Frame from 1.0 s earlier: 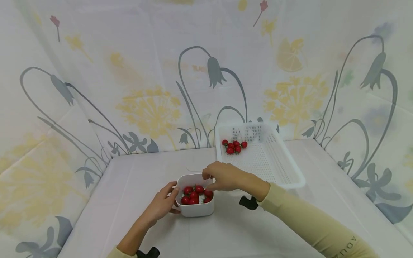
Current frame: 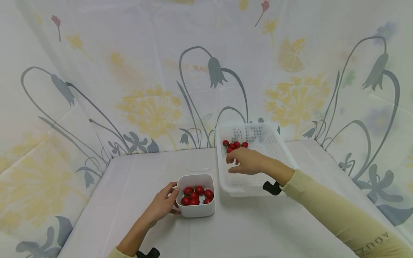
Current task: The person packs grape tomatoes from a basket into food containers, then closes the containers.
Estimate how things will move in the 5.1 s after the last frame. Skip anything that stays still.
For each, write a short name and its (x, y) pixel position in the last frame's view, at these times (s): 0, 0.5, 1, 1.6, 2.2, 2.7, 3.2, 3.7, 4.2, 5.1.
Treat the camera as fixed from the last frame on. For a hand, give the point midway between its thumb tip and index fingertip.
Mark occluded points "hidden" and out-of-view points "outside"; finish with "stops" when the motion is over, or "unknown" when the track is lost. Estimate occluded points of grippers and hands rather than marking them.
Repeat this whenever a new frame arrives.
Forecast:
red grape tomato: (238, 150) (238, 150) (238, 150) (238, 150) (238, 150) (238, 157) (235, 160) (232, 161) (229, 163) (227, 165)
right hand: (230, 169) (240, 158) (243, 151) (244, 146) (241, 150) (239, 156) (236, 159) (233, 160) (230, 163) (228, 165)

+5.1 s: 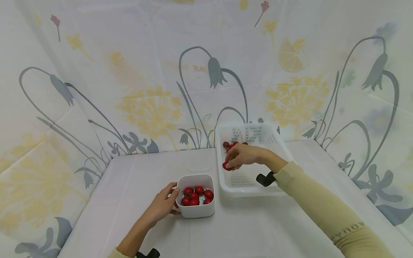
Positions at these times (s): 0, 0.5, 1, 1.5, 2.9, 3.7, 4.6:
red grape tomato: (226, 166) (219, 169) (204, 181) (196, 187) (201, 194) stops
right hand: (228, 166) (221, 169) (205, 182) (198, 189) (205, 193) (216, 180) (236, 157)

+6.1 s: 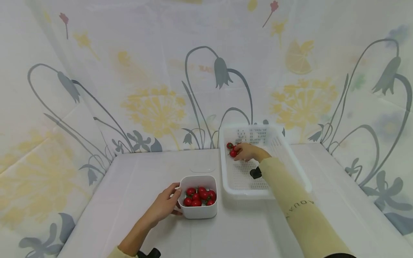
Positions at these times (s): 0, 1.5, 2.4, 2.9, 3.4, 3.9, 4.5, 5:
red grape tomato: (234, 153) (232, 164) (230, 163) (221, 167) (203, 180) (191, 191) stops
right hand: (235, 156) (233, 164) (232, 161) (223, 165) (204, 179) (193, 190) (191, 192) (192, 193)

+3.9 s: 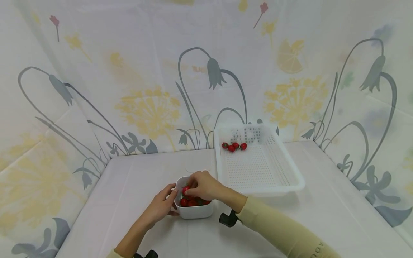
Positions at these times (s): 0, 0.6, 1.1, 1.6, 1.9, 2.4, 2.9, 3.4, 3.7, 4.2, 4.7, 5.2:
right hand: (189, 190) (187, 192) (188, 193) (187, 193) (189, 192) (197, 189) (206, 186) (213, 181) (220, 175) (236, 157) (248, 144) (251, 142)

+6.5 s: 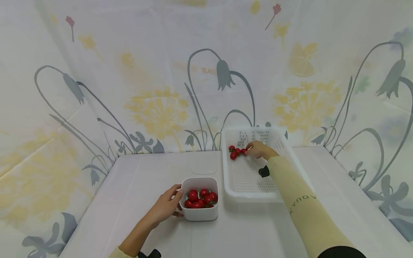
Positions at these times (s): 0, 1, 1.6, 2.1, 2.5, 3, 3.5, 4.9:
red grape tomato: (245, 151) (242, 162) (239, 163) (234, 164) (224, 170) (207, 182) (196, 194) (199, 192)
right hand: (247, 151) (244, 163) (240, 164) (236, 163) (228, 170) (211, 183) (199, 193) (200, 190)

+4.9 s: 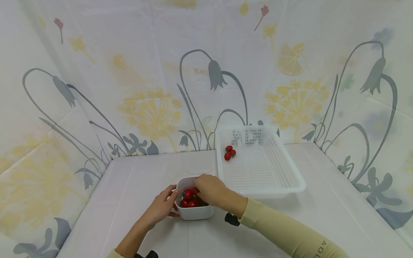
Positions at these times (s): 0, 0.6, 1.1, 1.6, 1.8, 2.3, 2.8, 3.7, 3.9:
right hand: (195, 190) (203, 185) (215, 174) (228, 161) (231, 157) (234, 156) (231, 159) stops

